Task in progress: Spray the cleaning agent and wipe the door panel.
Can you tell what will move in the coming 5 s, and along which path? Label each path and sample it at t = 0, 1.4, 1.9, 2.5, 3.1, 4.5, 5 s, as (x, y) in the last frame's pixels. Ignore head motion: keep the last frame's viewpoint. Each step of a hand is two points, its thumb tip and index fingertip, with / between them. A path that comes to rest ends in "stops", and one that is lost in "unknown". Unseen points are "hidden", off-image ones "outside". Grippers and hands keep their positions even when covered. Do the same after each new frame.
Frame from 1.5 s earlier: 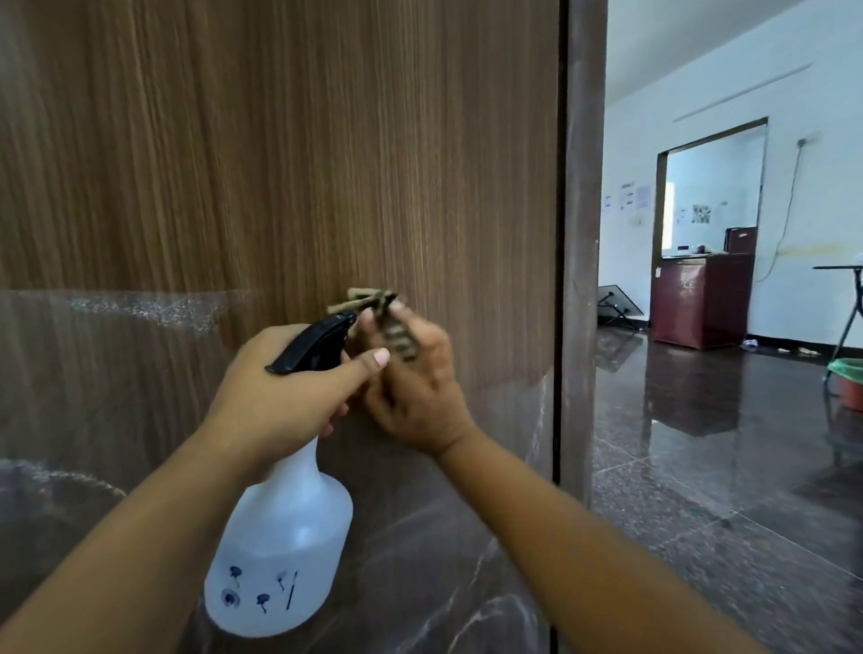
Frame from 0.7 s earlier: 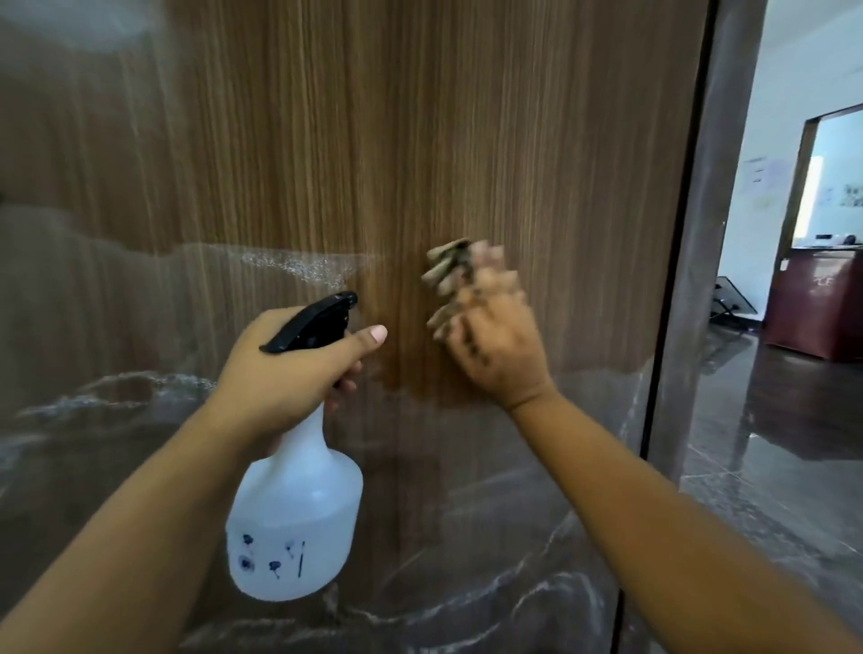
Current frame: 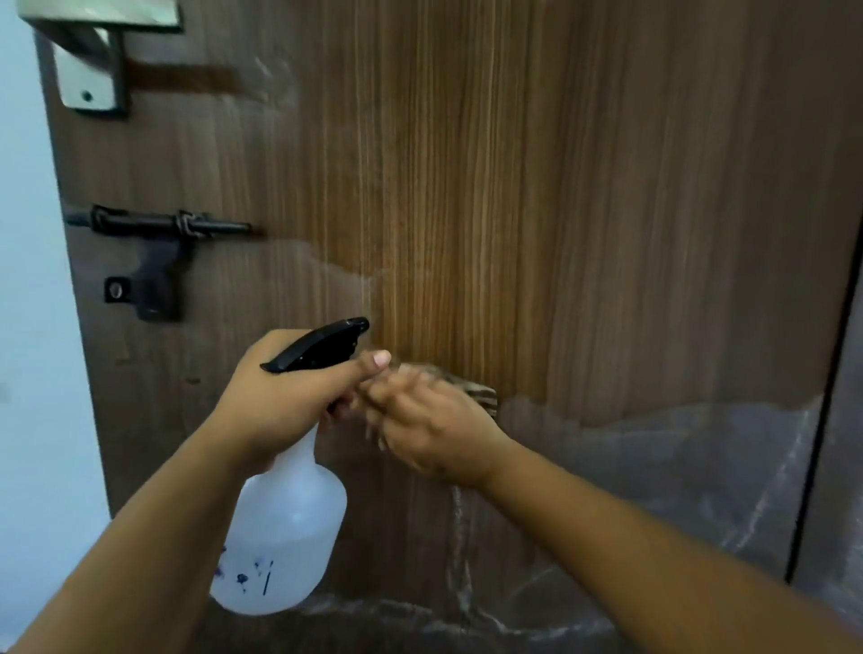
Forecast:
white spray bottle with black trigger head: (286, 492) (65, 465) (106, 458) (116, 461) (49, 474) outside outside
brown checked cloth: (438, 391) (338, 228) (252, 296) (309, 275) (235, 297) (149, 334) (105, 271)
dark metal sliding door bolt with hasp: (162, 227) (162, 227) (162, 227) (162, 227) (167, 223) (141, 218) (141, 218)
left hand: (380, 353)/(362, 378) (148, 326)/(132, 350) (176, 327)/(148, 321) (167, 328)/(154, 329) (125, 298)/(114, 302) outside outside
right hand: (384, 417)/(362, 385) (320, 244)/(333, 204) (217, 320)/(220, 273) (295, 295)/(296, 258) (188, 324)/(176, 299) (62, 352)/(89, 329) (5, 248)/(60, 204)

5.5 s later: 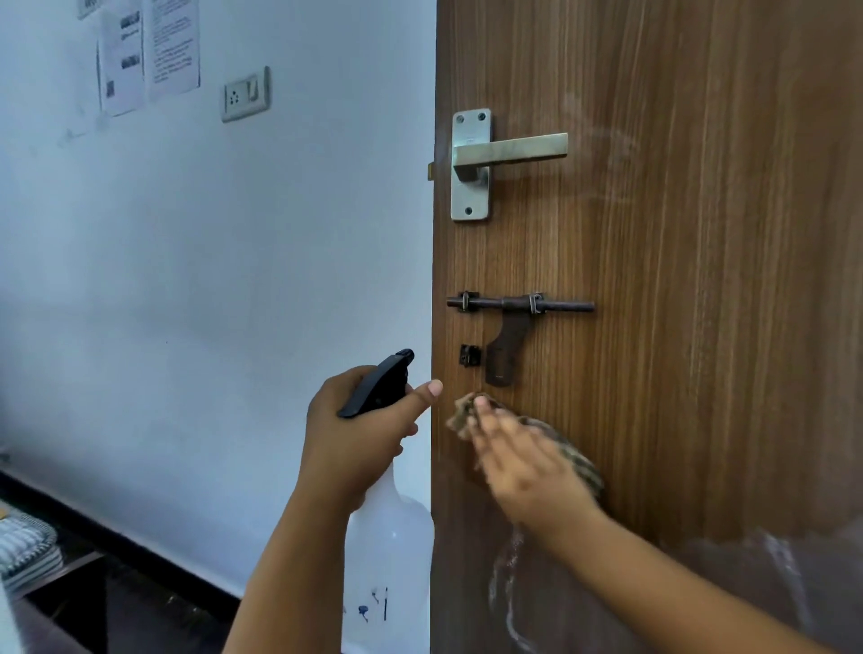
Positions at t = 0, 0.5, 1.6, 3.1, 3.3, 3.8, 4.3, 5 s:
white spray bottle with black trigger head: (383, 526) (494, 513) (431, 625) outside outside outside outside outside
brown checked cloth: (529, 436) (578, 368) (477, 464) outside (618, 513) outside outside outside
left hand: (433, 378)/(412, 391) (543, 398)/(521, 391) (469, 474)/(450, 497) (557, 530)/(543, 544) (585, 532)/(571, 542) (799, 567)/(729, 582) outside outside
right hand: (509, 460)/(485, 422) (555, 396)/(541, 350) (443, 481)/(429, 448) outside (598, 526)/(597, 486) outside outside outside

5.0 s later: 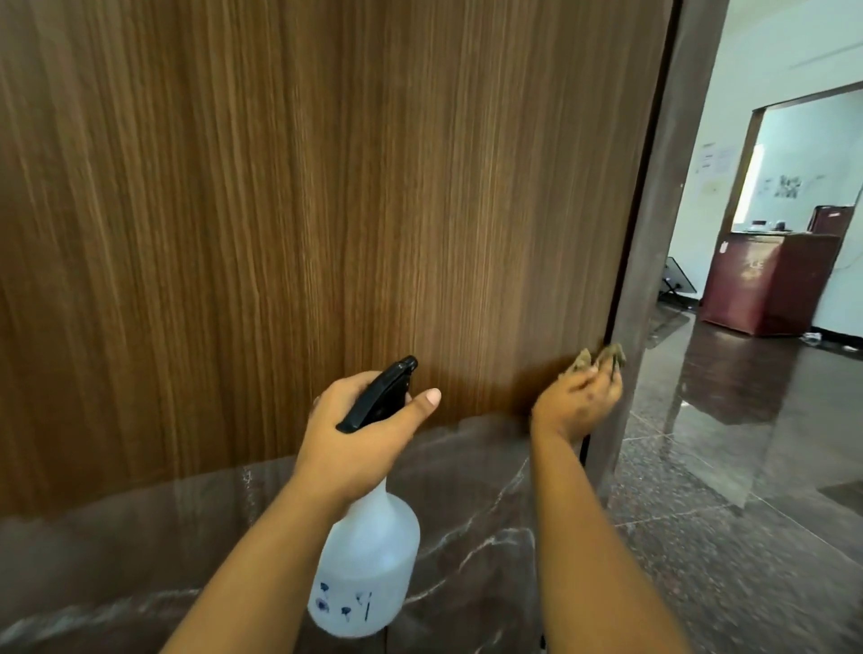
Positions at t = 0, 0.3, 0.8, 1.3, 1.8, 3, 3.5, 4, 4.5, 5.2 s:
white spray bottle with black trigger head: (369, 519) (392, 557) (416, 632) (369, 650) (401, 634) outside outside outside outside outside
brown checked cloth: (595, 364) (510, 341) (538, 445) (479, 423) (548, 428) (521, 468) (502, 494) (318, 550) (300, 622) (250, 596)
left hand: (433, 388)/(413, 411) (457, 436)/(423, 460) (450, 510)/(420, 537) (424, 510)/(381, 541) (446, 497)/(411, 525) (383, 554)/(355, 579) (314, 608)/(300, 621) (275, 604)/(274, 610) (229, 610)/(216, 638) (72, 590)/(70, 609)
right hand: (592, 365)/(601, 355) (501, 360)/(513, 330) (534, 439)/(557, 425) (454, 451)/(495, 408) (528, 465)/(561, 412) (495, 502)/(539, 455) (473, 526)/(526, 481) (314, 576)/(281, 538) outside/(218, 647) (221, 640)/(179, 618)

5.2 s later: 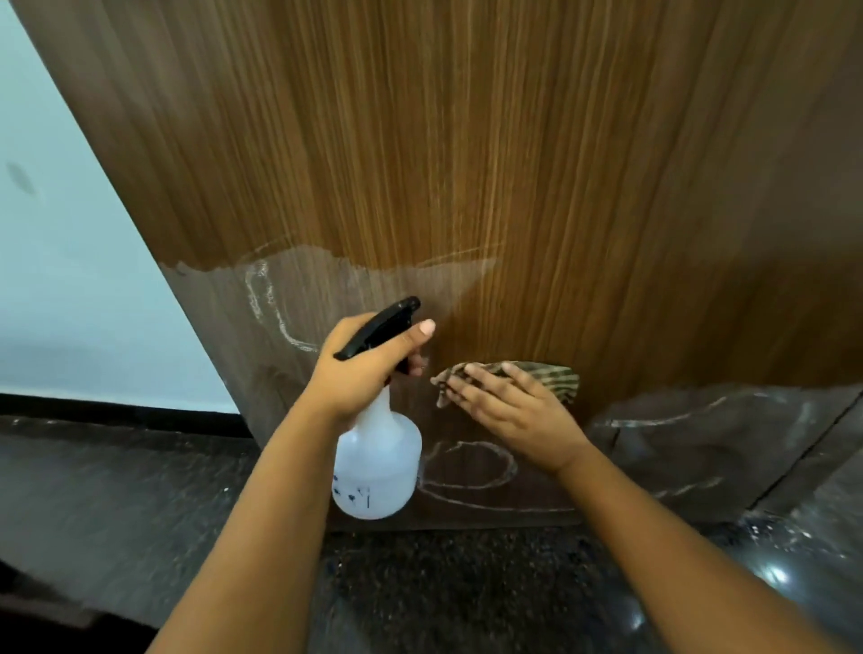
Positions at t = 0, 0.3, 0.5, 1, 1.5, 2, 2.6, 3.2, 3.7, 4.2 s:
white spray bottle with black trigger head: (375, 432) (359, 465) (329, 487) (291, 461) (278, 512) (224, 537) (174, 548) (106, 505) (118, 513) (224, 507)
brown checked cloth: (512, 380) (567, 242) (554, 228) (432, 416) (416, 304) (392, 254) (323, 267) (197, 181) (298, 376) (353, 380)
left hand: (427, 328)/(420, 345) (406, 366)/(380, 394) (412, 396)/(378, 418) (328, 362)/(328, 374) (308, 401)/(298, 424) (261, 419)/(244, 449) (229, 426)/(219, 453) (122, 382)/(138, 415) (141, 386)/(154, 419) (239, 403)/(238, 422)
right hand: (491, 406)/(459, 383) (566, 265)/(533, 213) (554, 251)/(526, 189) (421, 445)/(382, 420) (395, 324)/(367, 279) (385, 271)/(352, 220) (313, 289)/(275, 230) (164, 210)/(124, 167) (280, 414)/(250, 392) (344, 402)/(319, 370)

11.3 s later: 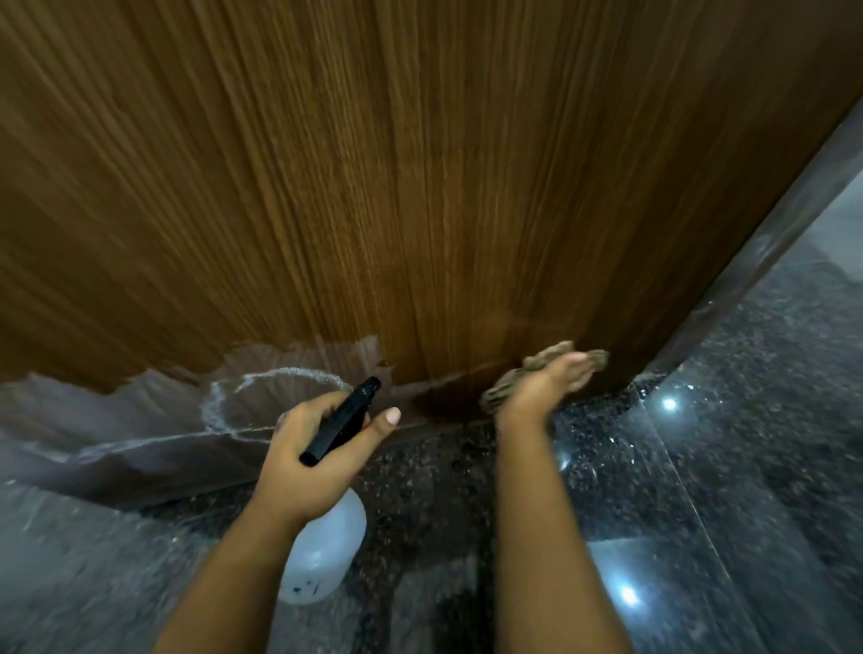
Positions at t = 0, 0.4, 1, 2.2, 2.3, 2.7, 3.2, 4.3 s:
white spray bottle with black trigger head: hidden hidden (277, 598) (253, 589) (247, 589) (216, 602) (212, 609) (190, 631)
brown checked cloth: hidden hidden (418, 425) (419, 409) (446, 383) (385, 411) (324, 322) (351, 434)

